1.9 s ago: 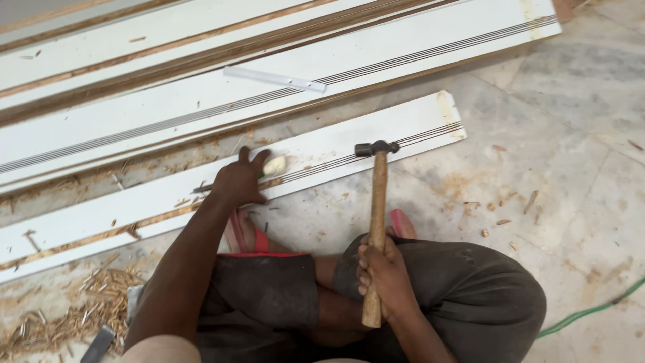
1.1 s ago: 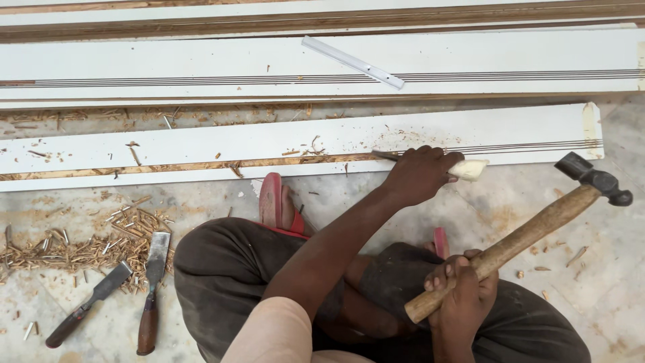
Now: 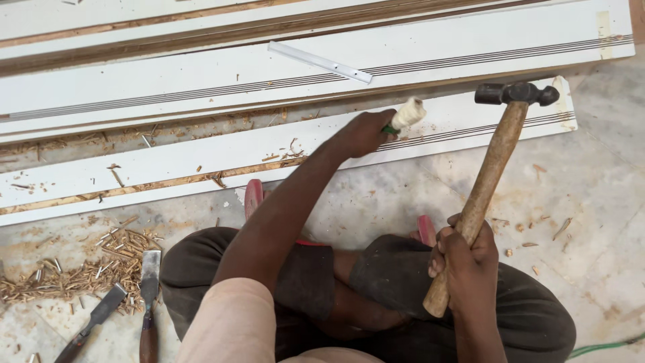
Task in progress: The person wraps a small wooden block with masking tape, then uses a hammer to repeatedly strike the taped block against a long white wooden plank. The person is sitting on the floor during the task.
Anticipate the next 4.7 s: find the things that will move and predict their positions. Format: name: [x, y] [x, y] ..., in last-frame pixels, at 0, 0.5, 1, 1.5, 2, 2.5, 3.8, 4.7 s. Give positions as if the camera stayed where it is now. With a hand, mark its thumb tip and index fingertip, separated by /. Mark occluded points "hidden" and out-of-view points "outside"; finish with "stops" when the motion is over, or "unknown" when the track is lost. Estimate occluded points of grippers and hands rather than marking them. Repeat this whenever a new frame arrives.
ball-peen hammer with wooden handle: [484, 190] [483, 196] [499, 196] [448, 204] [438, 210] [448, 209] [479, 199] [443, 195]
chisel with tape-wrapped green handle: [385, 130] [375, 132] [378, 137] [379, 137] [377, 138] [374, 139] [368, 134] [200, 142]
left hand: [396, 137]/[395, 124] [383, 138]/[382, 121] [385, 143]/[388, 124] [384, 145]/[390, 127] [382, 145]/[389, 128] [376, 147]/[381, 133] [373, 142]/[374, 131] [207, 147]/[204, 140]
right hand: [447, 232]/[449, 224] [447, 237]/[449, 230] [453, 237]/[458, 229] [426, 239]/[425, 230] [418, 236]/[418, 227] [426, 235]/[423, 227] [442, 232]/[445, 225] [419, 226]/[420, 220]

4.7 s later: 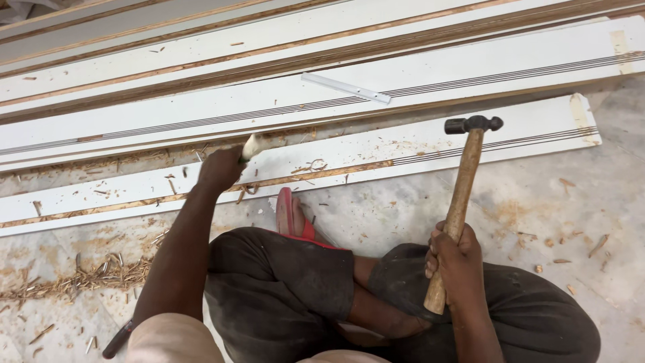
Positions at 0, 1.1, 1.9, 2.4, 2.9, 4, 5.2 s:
ball-peen hammer with wooden handle: [459, 204] [457, 210] [461, 212] [484, 210] [494, 214] [516, 223] [520, 211]
chisel with tape-wrapped green handle: [240, 159] [416, 138] [422, 138] [427, 142] [426, 144] stops
left hand: [246, 163]/[243, 157] [429, 142]/[428, 130] [438, 143]/[436, 133] [442, 144]/[437, 138] [438, 147]/[439, 141] [437, 149]/[437, 142] [431, 154]/[428, 148]
right hand: [436, 233]/[437, 228] [437, 230]/[436, 227] [438, 233]/[438, 230] [466, 240]/[463, 231] [474, 241]/[475, 238] [501, 250]/[497, 241] [498, 230]/[495, 231]

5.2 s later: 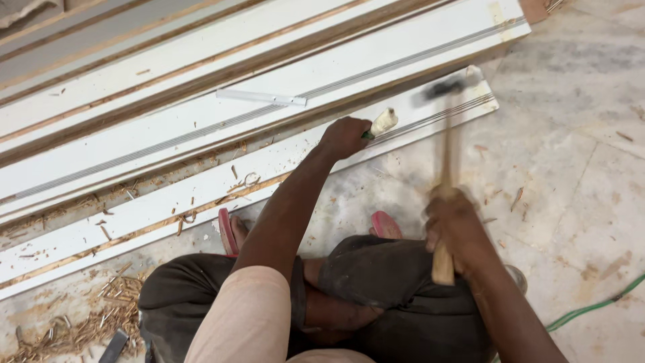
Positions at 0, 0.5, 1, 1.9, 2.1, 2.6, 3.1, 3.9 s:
ball-peen hammer with wooden handle: [444, 179] [425, 183] [445, 176] [454, 182] [451, 173] [490, 143] [437, 170] [433, 171]
chisel with tape-wrapped green handle: [366, 135] [358, 135] [357, 135] [343, 131] [343, 133] [346, 134] [347, 139] [340, 133]
left hand: [368, 142]/[365, 136] [364, 141]/[361, 135] [360, 141]/[357, 136] [352, 136]/[347, 127] [353, 140]/[346, 131] [355, 141]/[350, 133] [354, 146]/[350, 136] [353, 136]/[348, 131]
right hand: [429, 201]/[429, 202] [412, 200]/[415, 203] [435, 198]/[434, 196] [441, 199]/[438, 201] [434, 199]/[433, 198] [447, 194]/[451, 186] [419, 196]/[423, 194] [416, 198]/[417, 195]

